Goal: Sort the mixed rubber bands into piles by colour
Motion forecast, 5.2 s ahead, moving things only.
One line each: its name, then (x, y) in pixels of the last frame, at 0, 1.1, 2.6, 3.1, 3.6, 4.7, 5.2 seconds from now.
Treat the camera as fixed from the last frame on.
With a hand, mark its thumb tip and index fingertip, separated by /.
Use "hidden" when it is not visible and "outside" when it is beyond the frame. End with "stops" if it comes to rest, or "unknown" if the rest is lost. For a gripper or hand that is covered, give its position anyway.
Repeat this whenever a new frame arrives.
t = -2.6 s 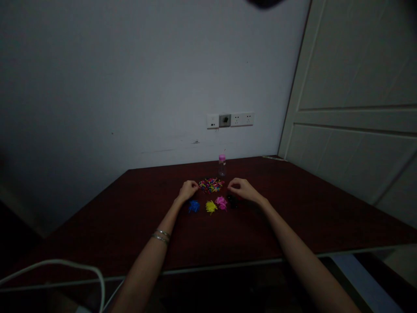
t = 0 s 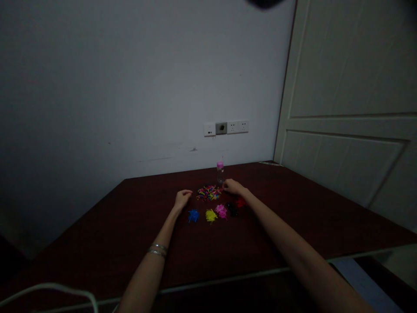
yellow rubber band: hidden hidden hidden hidden (197, 199) (208, 210) hidden
left hand: (191, 195)/(193, 193) (191, 196)/(194, 194) (199, 200)/(197, 199) (198, 198)/(197, 199) (197, 198)/(197, 199) (207, 210)/(208, 209) (195, 193)/(197, 194)
right hand: (225, 190)/(224, 191) (232, 185)/(231, 186) (236, 195)/(234, 196) (239, 195)/(236, 196) (238, 197)/(236, 198) (239, 198)/(236, 198) (223, 196)/(221, 196)

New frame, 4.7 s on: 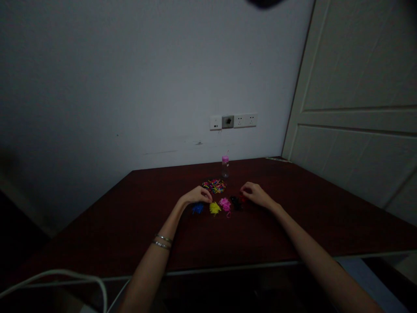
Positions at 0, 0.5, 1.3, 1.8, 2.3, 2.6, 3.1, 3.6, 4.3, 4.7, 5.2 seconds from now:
yellow rubber band: hidden hidden hidden (223, 184) (223, 184) (217, 199) (216, 217) stops
pink rubber band: hidden hidden hidden hidden hidden hidden hidden hidden (202, 188) (203, 185) (223, 194)
left hand: (211, 202)/(212, 202) (199, 186)/(201, 187) (199, 187)/(201, 189) (200, 187)/(201, 189) (200, 188)/(201, 189) (201, 188)/(202, 189) (200, 189)/(202, 190) (204, 192)/(203, 191) (201, 189)/(202, 189) (202, 186)/(203, 186) (222, 195)/(223, 197)
right hand: (244, 192)/(241, 193) (227, 190)/(225, 190) (223, 190)/(223, 191) (225, 186)/(225, 186) (226, 185)/(225, 186) (222, 199)/(221, 200) (221, 212)/(220, 209) (237, 188)/(238, 191) (237, 189)/(237, 192) (235, 191)/(233, 190) (227, 197)/(225, 196)

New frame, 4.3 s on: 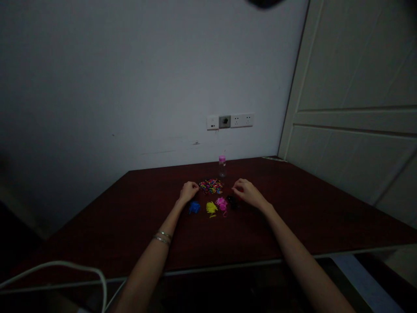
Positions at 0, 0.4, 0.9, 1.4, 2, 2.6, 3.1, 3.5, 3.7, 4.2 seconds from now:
pink rubber band: (199, 188) (200, 185) (220, 194) (224, 198) (224, 202) hidden hidden hidden hidden hidden
left hand: (198, 189)/(199, 189) (199, 186)/(200, 186) (219, 195)/(220, 197) (206, 190)/(207, 190) (197, 188)/(198, 189) (204, 194)/(203, 193) stops
right hand: (234, 189)/(233, 191) (231, 190)/(230, 190) (223, 196)/(222, 195) (225, 200)/(224, 201) (225, 203)/(224, 203) (229, 194)/(228, 195) (224, 181)/(224, 183) (231, 184)/(230, 185) stops

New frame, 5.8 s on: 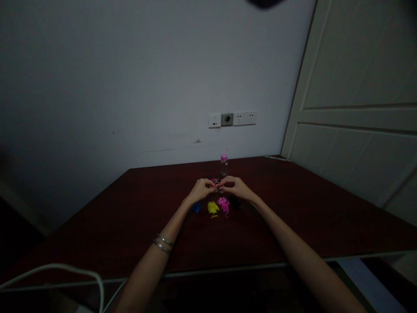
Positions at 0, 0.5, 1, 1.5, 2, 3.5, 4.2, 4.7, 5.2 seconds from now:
black rubber band: (218, 187) (221, 185) (233, 194) hidden hidden hidden hidden hidden hidden
black rubber band: hidden hidden hidden hidden (201, 187) (219, 187) (227, 187) (233, 194) hidden
left hand: (215, 189)/(216, 189) (217, 189)/(217, 189) (202, 180)/(203, 181) (200, 184)/(201, 185) (200, 188)/(200, 187) (214, 188)/(216, 189) (213, 188)/(215, 187) (203, 186)/(204, 185) (204, 192)/(204, 192)
right hand: (221, 188)/(219, 186) (225, 187)/(225, 188) (236, 194)/(234, 194) (235, 187)/(233, 189) (239, 177)/(237, 179) (224, 192)/(222, 189) (229, 187)/(229, 189) (237, 193)/(235, 195) (236, 188)/(234, 189)

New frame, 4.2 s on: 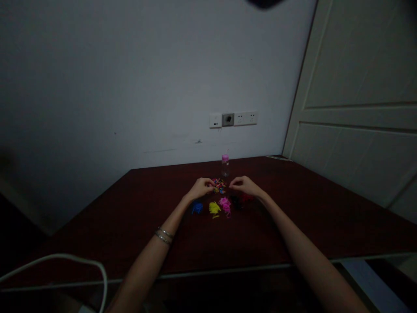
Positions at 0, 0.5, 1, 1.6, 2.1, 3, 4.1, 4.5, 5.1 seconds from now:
black rubber band: (229, 188) (235, 194) hidden hidden hidden hidden hidden hidden hidden
pink rubber band: hidden (208, 192) (208, 192) (207, 192) (212, 190) (224, 198) hidden hidden hidden
left hand: (214, 189)/(216, 187) (204, 187)/(205, 186) (205, 193)/(205, 192) (205, 193)/(207, 194) (210, 191)/(212, 192) (211, 187)/(210, 187) (201, 190)/(202, 188) (203, 190)/(204, 189) (200, 187)/(200, 188)
right hand: (231, 188)/(230, 189) (238, 194)/(236, 195) (237, 188)/(235, 189) (235, 190)/(233, 191) (227, 190)/(224, 188) (226, 199)/(224, 199) (228, 189)/(226, 190) stops

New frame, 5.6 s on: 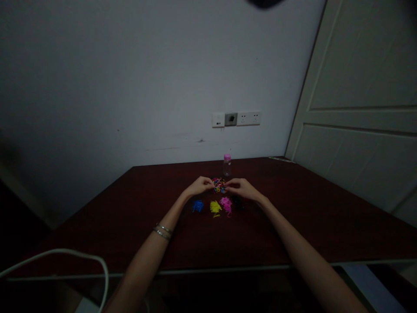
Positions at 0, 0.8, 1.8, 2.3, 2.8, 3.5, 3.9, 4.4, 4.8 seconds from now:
pink rubber band: (215, 185) (225, 196) hidden hidden hidden hidden hidden hidden hidden
blue rubber band: hidden hidden (205, 190) (201, 191) (196, 201) hidden hidden hidden hidden
left hand: (215, 187)/(214, 189) (213, 185)/(213, 185) (204, 190)/(204, 191) (197, 190)/(199, 191) (195, 200)/(196, 200) (193, 184)/(195, 185) stops
right hand: (227, 189)/(224, 187) (228, 196)/(227, 196) (231, 191)/(230, 192) stops

